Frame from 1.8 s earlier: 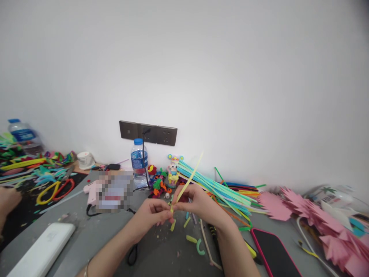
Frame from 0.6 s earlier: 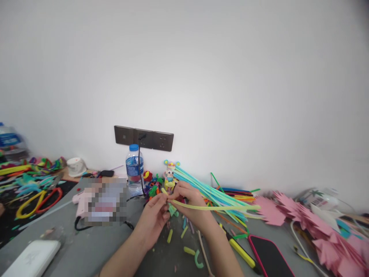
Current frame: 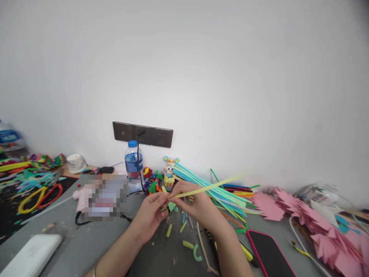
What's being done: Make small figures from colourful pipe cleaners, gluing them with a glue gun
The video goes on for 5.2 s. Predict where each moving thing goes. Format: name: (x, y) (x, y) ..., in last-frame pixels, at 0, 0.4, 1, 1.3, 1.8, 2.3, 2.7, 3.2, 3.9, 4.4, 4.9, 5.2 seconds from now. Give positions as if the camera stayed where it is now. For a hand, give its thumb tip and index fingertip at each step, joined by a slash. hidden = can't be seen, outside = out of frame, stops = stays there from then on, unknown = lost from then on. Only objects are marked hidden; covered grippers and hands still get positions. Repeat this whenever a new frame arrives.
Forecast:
pale yellow pipe cleaner: (196, 192) (188, 194) (186, 188) (190, 184) (198, 212) (187, 186) (187, 200) (183, 190) (191, 187) (185, 206) (183, 204) (186, 185)
left hand: (167, 193)/(168, 200) (179, 213)/(176, 222) (181, 212)/(180, 220) (177, 201)/(173, 208) (163, 190)/(162, 197) (170, 196)/(167, 206) (181, 230)/(177, 235) (177, 210)/(176, 219) (176, 204)/(177, 212) (163, 189)/(164, 192) (163, 188)/(164, 189) (167, 193)/(167, 193)
right hand: (170, 197)/(170, 202) (176, 208)/(177, 211) (175, 203)/(177, 202) (173, 196)/(177, 196) (166, 195)/(163, 200) (173, 196)/(173, 197) (177, 222)/(178, 218) (174, 202)/(176, 198) (175, 195)/(182, 195) (164, 192)/(166, 198) (162, 195)/(163, 200) (171, 189)/(169, 191)

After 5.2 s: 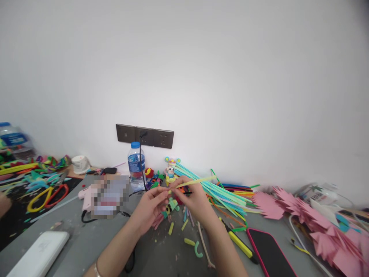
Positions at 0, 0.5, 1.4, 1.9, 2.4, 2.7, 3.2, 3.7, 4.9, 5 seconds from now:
pale yellow pipe cleaner: (187, 184) (180, 199) (191, 191) (185, 194) (183, 185) (182, 189) (184, 189) (188, 187) (177, 185) (177, 186)
left hand: (169, 192)/(169, 193) (178, 229)/(175, 224) (171, 197)/(167, 198) (176, 202)/(174, 198) (171, 195)/(167, 190) (174, 199)/(171, 193) (179, 205)/(175, 203) (177, 202)/(172, 203) (169, 200)/(167, 206) (169, 199)/(168, 205)
right hand: (173, 189)/(171, 190) (177, 212)/(172, 208) (183, 197)/(184, 198) (184, 190)/(183, 189) (175, 191)/(178, 191) (177, 196)/(179, 192) (180, 194)/(182, 191) (180, 192)/(183, 192) (170, 192)/(171, 196) (171, 193)/(171, 197)

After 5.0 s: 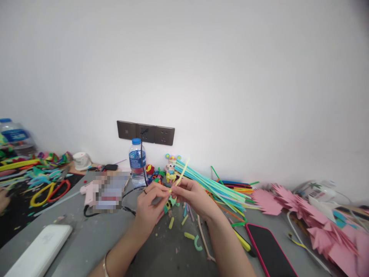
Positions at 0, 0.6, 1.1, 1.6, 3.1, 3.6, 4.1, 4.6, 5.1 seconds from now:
pale yellow pipe cleaner: (178, 181) (188, 179) (190, 205) (186, 200) (180, 181) (185, 179) (183, 199) (181, 186) (182, 188)
left hand: (170, 194)/(168, 200) (167, 185)/(164, 184) (165, 184)/(164, 182) (164, 184)/(162, 183) (179, 201)/(177, 203) (173, 190)/(172, 191) (166, 185)/(164, 184) (170, 188)/(168, 189) (178, 201)/(177, 207)
right hand: (171, 187)/(172, 192) (168, 186)/(170, 187) (166, 188)/(165, 191) (167, 191)/(164, 191) (174, 191)/(177, 193) (174, 187)/(174, 189) (168, 188)/(167, 194) (172, 191)/(172, 193) (176, 194)/(177, 194)

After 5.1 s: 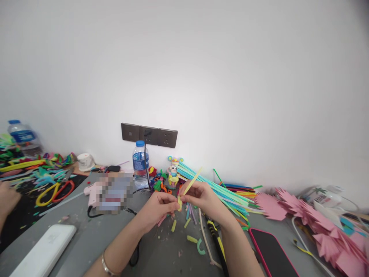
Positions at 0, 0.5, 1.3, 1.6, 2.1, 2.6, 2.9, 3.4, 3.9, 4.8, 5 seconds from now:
pale yellow pipe cleaner: (186, 191) (180, 188) (182, 185) (182, 183) (184, 184) (181, 196) (179, 197) (177, 197) (183, 192) stops
left hand: (181, 203)/(180, 210) (176, 200)/(179, 201) (172, 195)/(176, 195) (172, 194)/(175, 194) (173, 191)/(172, 191) (166, 185)/(165, 185) (167, 185)/(166, 186) (166, 185)/(164, 184) (172, 190)/(169, 189) (184, 204)/(181, 200) (183, 204)/(182, 199)
right hand: (179, 197)/(180, 197) (175, 194)/(177, 193) (177, 188)/(177, 192) (175, 189)/(176, 190) (175, 188)/(177, 189) (169, 191)/(168, 195) (168, 192)/(166, 195) (168, 196)/(167, 197) (175, 195)/(177, 198) (181, 191)/(183, 195) (181, 191)/(183, 194)

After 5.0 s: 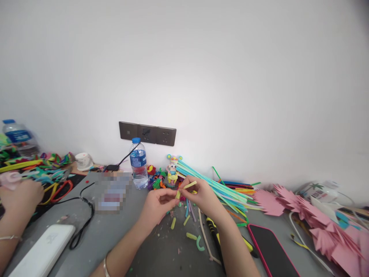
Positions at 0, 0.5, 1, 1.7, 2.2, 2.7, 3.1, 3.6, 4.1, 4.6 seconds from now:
pale yellow pipe cleaner: (183, 189) (180, 191) (183, 186) (170, 192) (167, 193) (177, 192) (178, 192) (176, 189) (166, 183) (161, 182)
left hand: (182, 202)/(180, 197) (177, 197)/(171, 192) (176, 193)/(174, 193) (167, 184)/(165, 185) (161, 184)/(161, 182) (175, 194)/(171, 197) (178, 197)/(177, 201) (177, 195)/(175, 196) (166, 183)/(164, 182) (164, 182)/(161, 185)
right hand: (180, 189)/(182, 192) (175, 193)/(177, 192) (178, 189)/(177, 193) (168, 186)/(167, 192) (165, 194)/(163, 194) (176, 190)/(176, 193) (176, 191)/(178, 193) (175, 189)/(178, 189) (170, 187)/(169, 195) (168, 189)/(165, 192)

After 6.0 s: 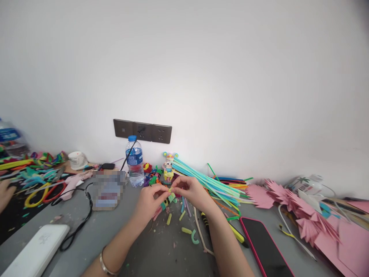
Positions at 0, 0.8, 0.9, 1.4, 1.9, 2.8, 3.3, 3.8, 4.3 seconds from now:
pale yellow pipe cleaner: (170, 191) (169, 190) (167, 190) (172, 199) (170, 193) (173, 196) (174, 195) (174, 196) (177, 194)
left hand: (169, 193)/(170, 195) (175, 192)/(171, 196) (174, 191)/(169, 196) (179, 199)/(169, 200) (175, 194)/(172, 192) (177, 196)/(176, 200) (174, 193)/(165, 200) (173, 191)/(173, 194) (179, 198)/(174, 198)
right hand: (170, 189)/(172, 191) (169, 187)/(171, 189) (169, 187)/(173, 190) (171, 189)/(172, 191) (171, 195)/(171, 194) (171, 190)/(172, 193) (171, 180)/(174, 184) (175, 175)/(177, 179) (183, 170)/(185, 174)

